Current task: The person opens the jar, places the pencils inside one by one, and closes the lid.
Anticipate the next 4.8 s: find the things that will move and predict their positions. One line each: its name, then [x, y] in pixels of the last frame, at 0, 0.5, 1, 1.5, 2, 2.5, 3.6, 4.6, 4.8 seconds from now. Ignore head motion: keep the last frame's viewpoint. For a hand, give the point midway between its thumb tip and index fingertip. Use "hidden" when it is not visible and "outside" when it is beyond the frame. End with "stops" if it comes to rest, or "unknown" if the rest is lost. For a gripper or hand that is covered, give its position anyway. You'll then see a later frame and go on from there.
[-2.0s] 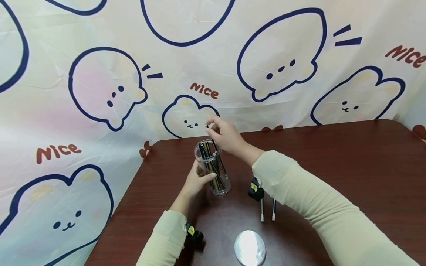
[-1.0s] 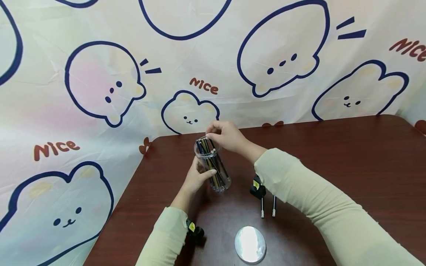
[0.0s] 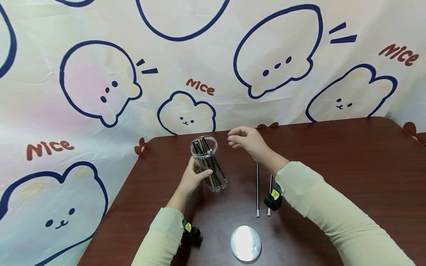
dark blue pencil with white eraser: [270, 186] [270, 186] [270, 186] [272, 188] [272, 188] [273, 189] [257, 169] [241, 127] [239, 118]
right hand: [224, 136] [251, 153] [267, 165] [266, 170] [267, 170] [268, 167] [261, 142] [253, 98] [252, 91]

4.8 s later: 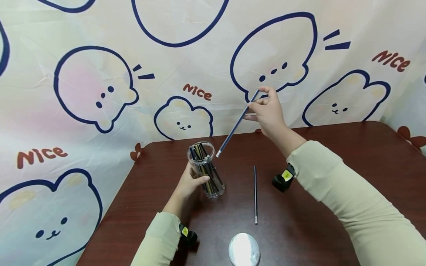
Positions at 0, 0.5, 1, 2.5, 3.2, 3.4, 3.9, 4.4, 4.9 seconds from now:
dark blue pencil with white eraser: [238, 123] [228, 114] [213, 121] [216, 168] hidden hidden hidden hidden hidden
right hand: [249, 96] [237, 89] [212, 96] [209, 147] [239, 153] [247, 154] [249, 171] [248, 177] [252, 172]

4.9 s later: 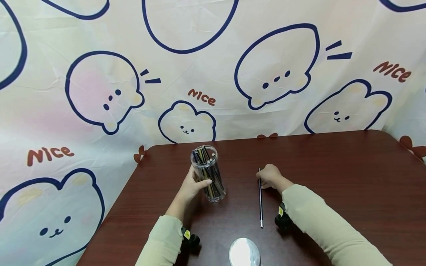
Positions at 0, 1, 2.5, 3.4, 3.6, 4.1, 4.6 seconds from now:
dark blue pencil with white eraser: [260, 198] [255, 188] [237, 126] [223, 126] [219, 133] [215, 147] [219, 162]
right hand: [254, 177] [252, 160] [249, 99] [228, 102] [220, 110] [208, 126] [210, 142]

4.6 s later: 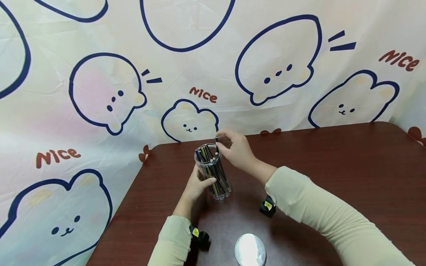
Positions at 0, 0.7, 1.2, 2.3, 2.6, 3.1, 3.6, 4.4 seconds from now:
round clear plastic jar lid: [250, 251] [250, 251] [250, 251] [250, 251] [250, 253] [249, 255] [250, 234] [241, 190]
right hand: [211, 140] [221, 154] [232, 170] [244, 246] [244, 253] [242, 258] [243, 237] [232, 193]

